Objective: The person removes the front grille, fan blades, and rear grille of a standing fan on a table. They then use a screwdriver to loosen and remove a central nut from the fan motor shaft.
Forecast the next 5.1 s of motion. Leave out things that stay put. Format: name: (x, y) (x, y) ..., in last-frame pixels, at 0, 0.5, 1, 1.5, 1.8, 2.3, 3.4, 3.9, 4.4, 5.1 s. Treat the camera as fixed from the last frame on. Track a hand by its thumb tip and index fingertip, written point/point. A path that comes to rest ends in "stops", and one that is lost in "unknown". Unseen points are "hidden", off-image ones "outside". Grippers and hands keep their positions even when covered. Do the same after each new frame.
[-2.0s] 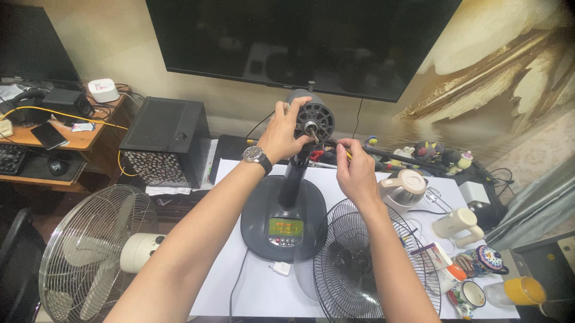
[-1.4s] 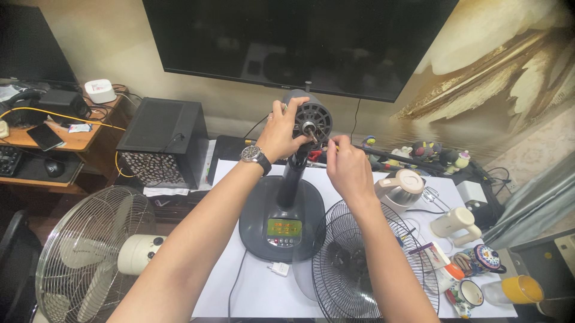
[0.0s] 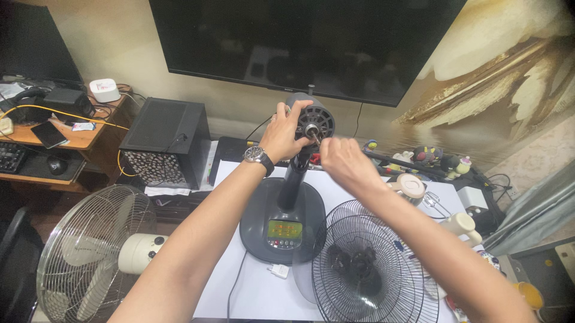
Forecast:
yellow and black screwdriver: (323, 143) (336, 144) (341, 142) (336, 142) (341, 140) (336, 144) (335, 143) (345, 143) (340, 141) (341, 141)
right hand: (335, 155)/(334, 151) (339, 144)/(343, 136) (340, 146)/(343, 139) (330, 151)/(339, 129) (341, 144)/(353, 130) (337, 150)/(335, 141) (336, 147)/(335, 139) (338, 144)/(343, 137) (337, 144)/(341, 131) (339, 144)/(341, 127)

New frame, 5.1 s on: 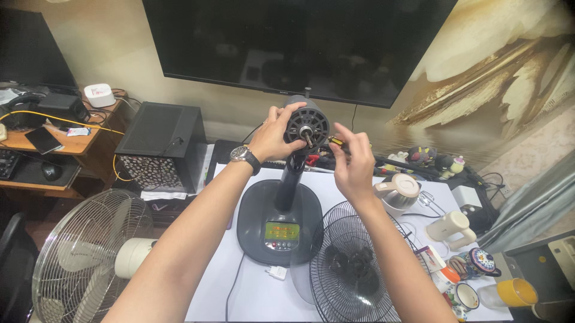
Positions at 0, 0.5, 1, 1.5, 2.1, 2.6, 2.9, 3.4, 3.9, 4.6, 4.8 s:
yellow and black screwdriver: (336, 141) (334, 143) (330, 144) (337, 146) (332, 144) (332, 144) (333, 144) (335, 154) (330, 149) (329, 146) (326, 144)
left hand: (302, 147)/(303, 103) (302, 147)/(303, 104) (301, 147)/(303, 103) (301, 147)/(303, 104) (302, 147)/(303, 104) (300, 145)/(297, 102) (286, 142)/(273, 133) (294, 138)/(317, 142) (299, 132)/(315, 133) (296, 137)/(314, 135) (296, 137)/(313, 135)
right hand: (334, 144)/(336, 128) (333, 148)/(331, 139) (326, 152)/(328, 143) (338, 150)/(337, 137) (330, 151)/(333, 143) (335, 153)/(339, 147) (334, 155)/(335, 148) (333, 157)/(335, 145) (333, 160)/(330, 153) (330, 152)/(334, 139) (329, 155)/(329, 144)

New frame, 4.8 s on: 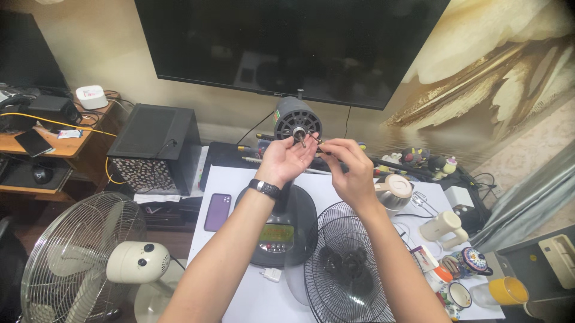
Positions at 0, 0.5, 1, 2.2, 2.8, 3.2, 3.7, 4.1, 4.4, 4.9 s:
right hand: (323, 155)/(323, 145) (319, 158)/(319, 149) (327, 152)/(331, 137) (329, 157)/(327, 148) (329, 152)/(328, 139) (318, 158)/(320, 151) (329, 153)/(328, 140) (323, 154)/(324, 143) (327, 151)/(335, 143) (321, 154)/(325, 145)

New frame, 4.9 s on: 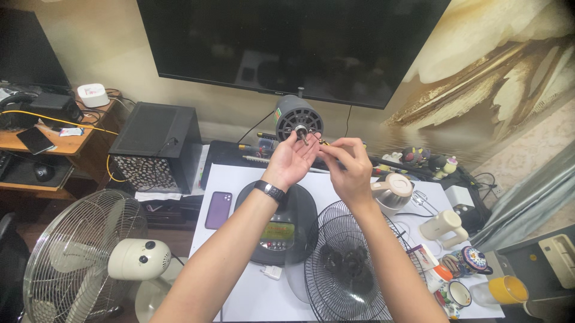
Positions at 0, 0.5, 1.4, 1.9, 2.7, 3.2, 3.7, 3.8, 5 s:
yellow and black screwdriver: (324, 144) (327, 140) (324, 136) (327, 137) hidden hidden hidden hidden (316, 175)
small metal screw: hidden hidden hidden hidden hidden (315, 127) (314, 126) (315, 126) (303, 158)
left hand: (293, 130)/(310, 135) (293, 131)/(313, 135) (296, 124)/(312, 129) (295, 124)/(310, 130) (296, 124)/(315, 130) (296, 124)/(315, 130) (297, 124)/(315, 129) (297, 124)/(315, 130) (301, 160)/(301, 154)
right hand: (322, 152)/(325, 143) (329, 144)/(328, 134) (323, 141)/(322, 132) (327, 143)/(328, 134) (346, 132)/(340, 127) (313, 130)/(321, 129) (316, 126)/(321, 129) (317, 126)/(321, 128) (302, 165)/(300, 166)

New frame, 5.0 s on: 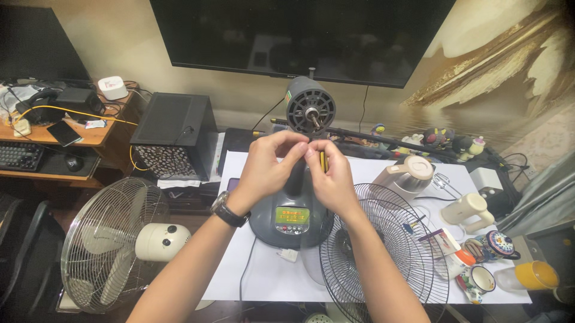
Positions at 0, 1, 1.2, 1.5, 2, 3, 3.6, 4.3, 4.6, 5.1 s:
yellow and black screwdriver: (323, 161) (325, 153) (338, 160) (355, 169) (346, 169) (330, 171) (333, 177) (332, 178) (336, 166) (342, 152)
purple smartphone: (233, 187) (233, 187) (233, 187) (233, 187) (233, 187) (237, 195) (237, 190) (238, 226) (239, 224) (236, 230)
small metal screw: (307, 144) (276, 158) hidden hidden hidden hidden hidden hidden hidden hidden
left hand: (305, 145)/(305, 140) (276, 155)/(279, 157) (268, 144)/(274, 138) (227, 138)/(233, 141) (232, 208)/(230, 205) (229, 232)/(235, 209) (227, 233)/(230, 211) (233, 249)/(237, 247) (233, 237)/(239, 233) (240, 200)/(236, 193)
right hand: (307, 151)/(305, 152) (307, 140)/(312, 131) (357, 122)/(352, 119) (381, 125)/(362, 128) (334, 146)/(327, 148) (319, 162)/(318, 162) (322, 169)/(322, 169) (321, 170)/(321, 170) (328, 161)/(323, 158) (334, 148)/(334, 147)

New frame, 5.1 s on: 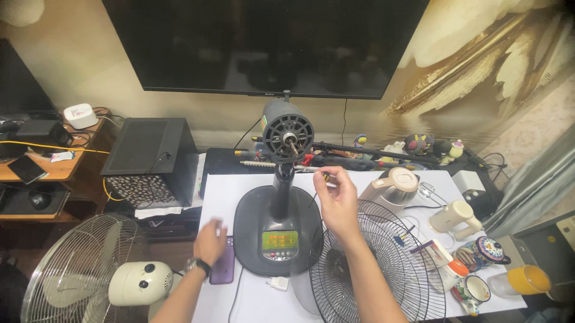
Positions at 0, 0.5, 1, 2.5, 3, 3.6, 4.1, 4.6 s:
yellow and black screwdriver: (325, 179) (330, 170) (307, 163) (294, 168) (289, 158) (285, 151) stops
left hand: (226, 228)/(221, 221) (259, 128)/(263, 110) (273, 125)/(281, 113) (282, 154)/(283, 115) (281, 153)/(282, 115) (279, 149)/(284, 117) stops
right hand: (317, 176)/(317, 173) (317, 165)/(327, 164) (310, 162)/(310, 159) (286, 165)/(292, 156) (285, 161)/(289, 156) (284, 165)/(284, 155) (279, 163)/(286, 156) (280, 170)/(285, 159)

